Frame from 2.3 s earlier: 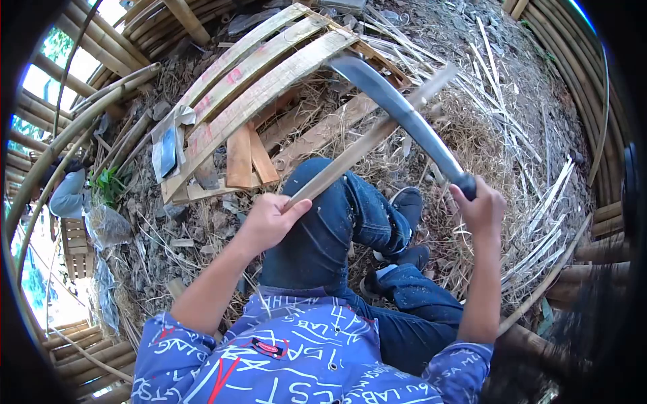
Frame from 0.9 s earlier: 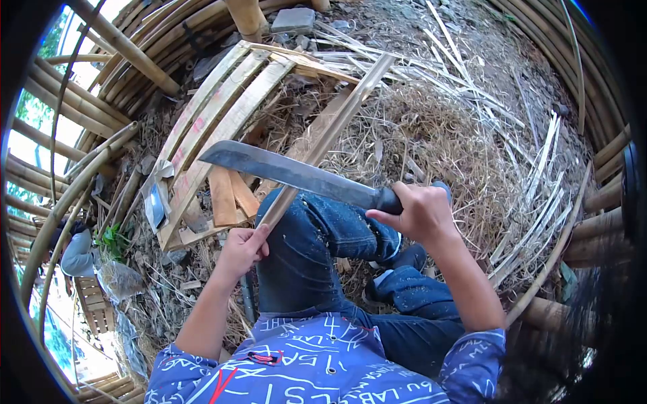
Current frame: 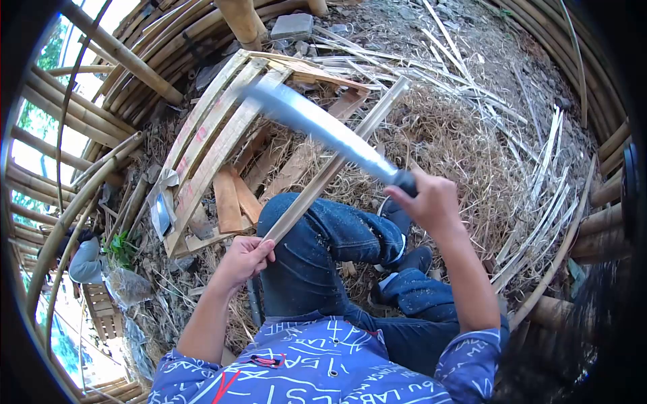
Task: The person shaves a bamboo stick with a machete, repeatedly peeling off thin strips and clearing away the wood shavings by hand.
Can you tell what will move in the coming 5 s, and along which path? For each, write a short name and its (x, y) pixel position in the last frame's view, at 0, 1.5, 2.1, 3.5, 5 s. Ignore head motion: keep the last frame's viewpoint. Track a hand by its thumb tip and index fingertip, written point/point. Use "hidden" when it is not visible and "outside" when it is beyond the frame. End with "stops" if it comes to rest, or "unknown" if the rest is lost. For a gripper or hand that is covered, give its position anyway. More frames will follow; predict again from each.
machete with black handle: (336, 134) (415, 102) (272, 205) (264, 214) (451, 116)
long flat bamboo stick: (305, 197) (283, 205) (281, 206) (287, 204) (294, 200)
right hand: (385, 189)/(411, 185) (419, 174)/(403, 191) (331, 246)/(352, 226) (317, 236)/(348, 219) (461, 167)/(466, 180)

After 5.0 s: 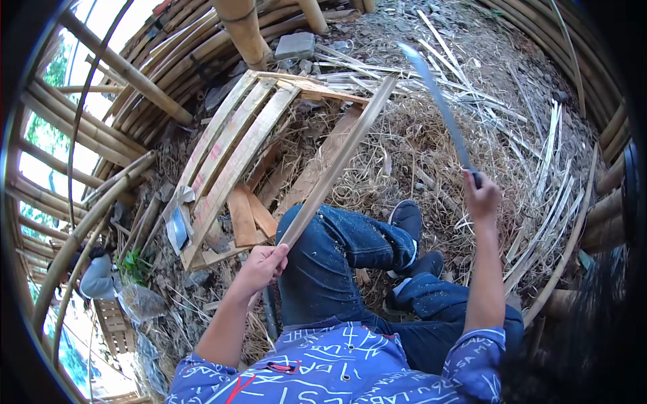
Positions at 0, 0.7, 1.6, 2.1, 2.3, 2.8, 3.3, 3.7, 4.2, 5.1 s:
machete with black handle: (450, 121) (378, 96) (432, 98) (303, 173) (304, 181) (314, 173) (367, 139) (405, 130) (399, 121) (389, 126)
long flat bamboo stick: (308, 209) (295, 212) (297, 222) (317, 234) (314, 234) (316, 233) (312, 240) (318, 237) (314, 236) (310, 237)
left hand: (285, 242)/(280, 267) (277, 245)/(273, 269) (284, 248)/(283, 247) (318, 234)/(314, 234) (315, 235)/(311, 236) (322, 228)/(316, 230) (322, 235)/(315, 236) (327, 232)/(318, 233) (325, 229)/(319, 233) (322, 229)/(315, 235)
right hand: (463, 168)/(469, 180) (406, 147)/(420, 155) (437, 168)/(424, 187) (356, 235)/(382, 230) (348, 231)/(375, 227) (356, 224)/(383, 221) (402, 190)/(424, 196) (428, 187)/(441, 197) (426, 170)/(441, 183) (421, 177)/(436, 186)

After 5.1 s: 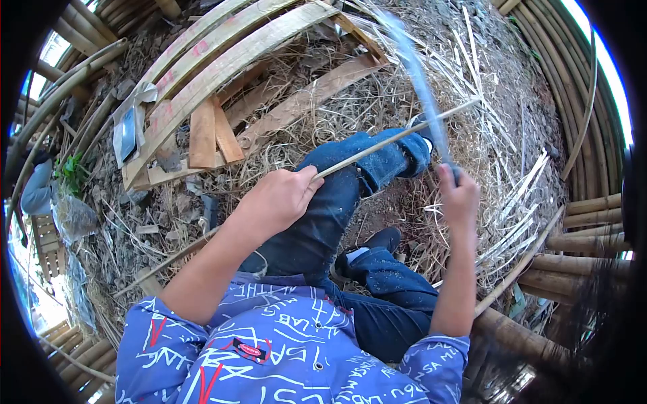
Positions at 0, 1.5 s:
machete with black handle: (426, 96) (475, 126)
long flat bamboo stick: (301, 184) (311, 171)
right hand: (439, 162)/(444, 176) (470, 184)/(466, 205)

